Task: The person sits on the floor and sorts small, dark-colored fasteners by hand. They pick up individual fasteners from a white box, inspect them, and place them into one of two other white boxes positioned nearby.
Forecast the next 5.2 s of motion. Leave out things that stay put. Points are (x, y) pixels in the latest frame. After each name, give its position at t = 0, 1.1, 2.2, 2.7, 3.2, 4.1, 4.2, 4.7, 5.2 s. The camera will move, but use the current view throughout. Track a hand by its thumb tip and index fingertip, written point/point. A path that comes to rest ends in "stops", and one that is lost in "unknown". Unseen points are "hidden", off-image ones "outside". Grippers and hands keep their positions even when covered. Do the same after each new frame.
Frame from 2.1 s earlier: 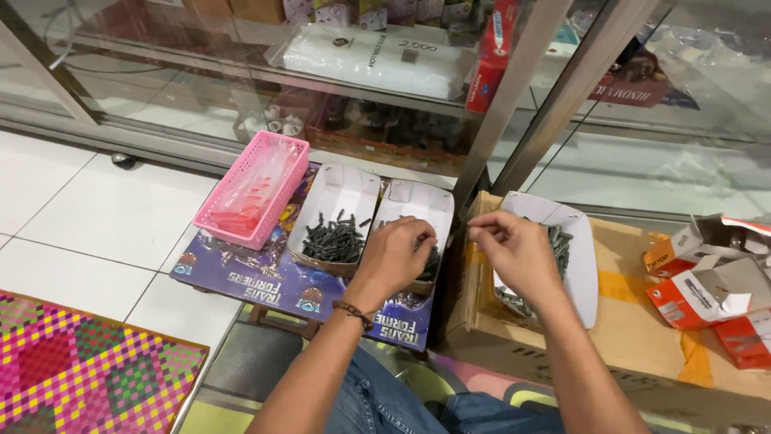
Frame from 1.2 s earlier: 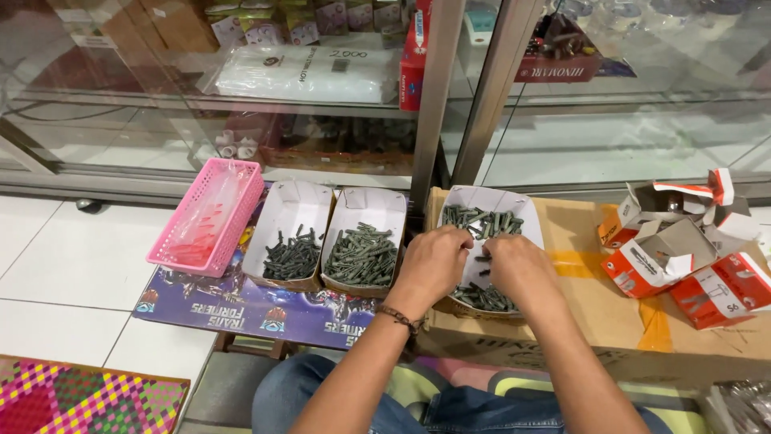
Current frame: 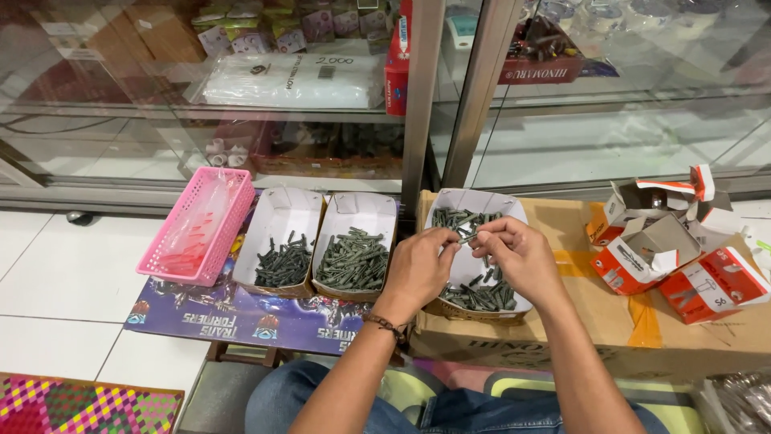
small gray-green wall plug: (467, 237) (460, 245) (462, 245) (448, 242) (369, 250) hidden hidden hidden hidden
left hand: (453, 248)/(459, 242) (447, 251)/(453, 243) (448, 248)/(454, 242) (432, 245)/(444, 237) (351, 264)/(362, 258) (382, 246)/(387, 241) (411, 245)/(418, 241) (451, 242)/(459, 240) (446, 243)/(458, 242)
right hand: (482, 236)/(479, 232) (473, 255)/(471, 239) (477, 253)/(472, 245) (463, 250)/(461, 240) (387, 260)/(382, 258) (440, 223)/(437, 217) (454, 228)/(450, 225) (479, 239)/(468, 235) (468, 248)/(466, 244)

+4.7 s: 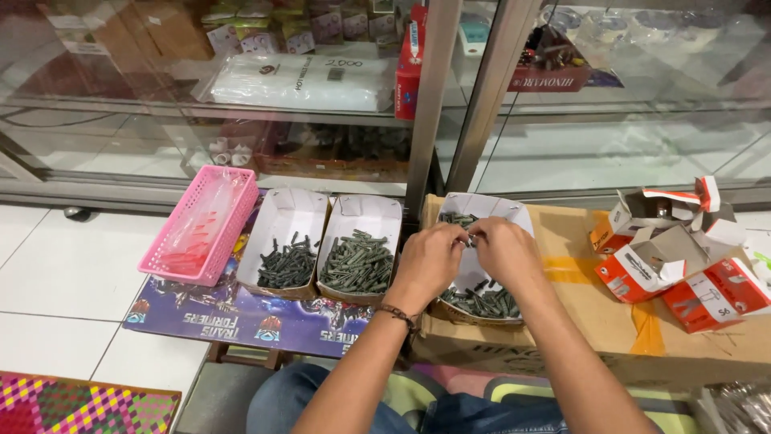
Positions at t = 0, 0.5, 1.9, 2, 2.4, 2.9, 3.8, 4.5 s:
small dark wall plug: (467, 239) (466, 241) (471, 240) (471, 241) (468, 243) (469, 244) (467, 242) (427, 240)
left hand: (457, 244)/(465, 243) (453, 246)/(464, 244) (457, 240)/(463, 238) (458, 240)/(465, 238) (458, 246)/(464, 241) (459, 248)/(466, 244) (456, 245)/(463, 243) (414, 247)/(423, 240)
right hand: (484, 242)/(473, 237) (473, 250)/(471, 247) (488, 244)/(477, 248) (487, 246)/(477, 252) (482, 254)/(479, 248) (482, 254)/(481, 246) (483, 249)/(477, 252) (442, 248)/(439, 241)

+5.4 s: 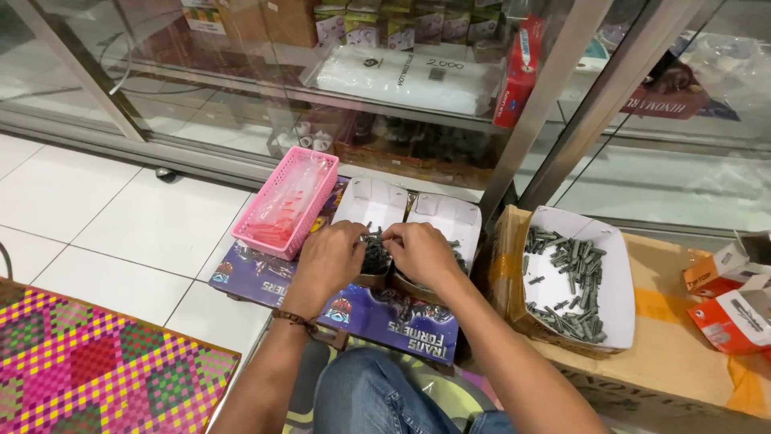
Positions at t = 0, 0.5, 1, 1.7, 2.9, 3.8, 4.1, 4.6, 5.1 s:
left hand: (360, 245)/(366, 237) (473, 251)/(477, 246) (554, 261)/(567, 260) (554, 260)/(564, 257) (556, 259)/(557, 256) (551, 262)/(556, 257) stops
right hand: (392, 245)/(386, 244) (508, 235)/(503, 228) (567, 284)/(559, 266) (565, 283)/(554, 269) (576, 261)/(565, 266) (569, 276)/(567, 267) (578, 272)/(564, 271) stops

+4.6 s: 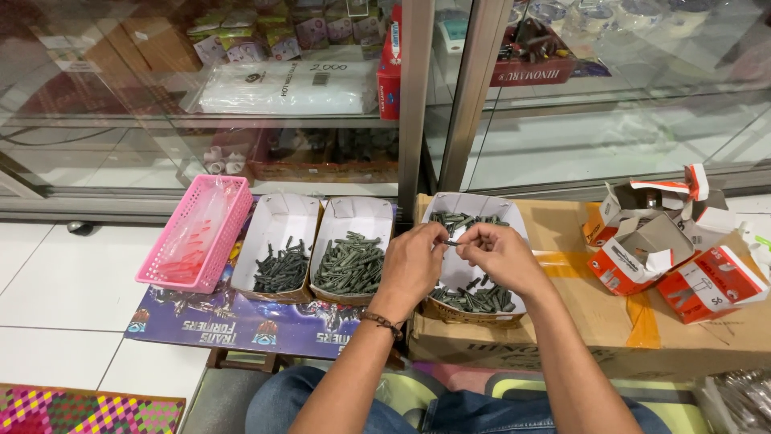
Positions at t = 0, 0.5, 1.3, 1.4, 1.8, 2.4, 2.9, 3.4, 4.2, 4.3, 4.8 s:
small dark wall plug: (452, 244) (452, 243) (452, 243) (450, 241) (446, 234) (331, 255) (261, 266) hidden hidden hidden hidden
left hand: (442, 247)/(446, 242) (441, 248)/(446, 242) (441, 247)/(445, 241) (441, 247)/(445, 241) (435, 239)/(441, 233) (317, 264)/(322, 260) (246, 275)/(251, 268) (318, 261)/(328, 256) (440, 239)/(451, 238) stops
right hand: (463, 254)/(458, 249) (466, 251)/(456, 250) (466, 251)/(456, 252) (464, 250)/(455, 250) (461, 244)/(450, 239) (344, 264)/(342, 261) (276, 269)/(275, 270) (386, 230)/(381, 225) (458, 264)/(455, 262) (452, 269)/(458, 269) (446, 278)/(449, 275)

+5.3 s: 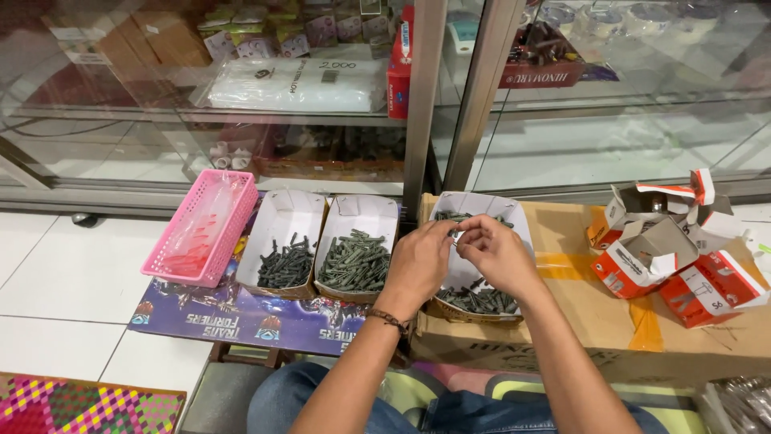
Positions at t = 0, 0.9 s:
right hand: (463, 252)/(461, 230) (471, 236)/(461, 251)

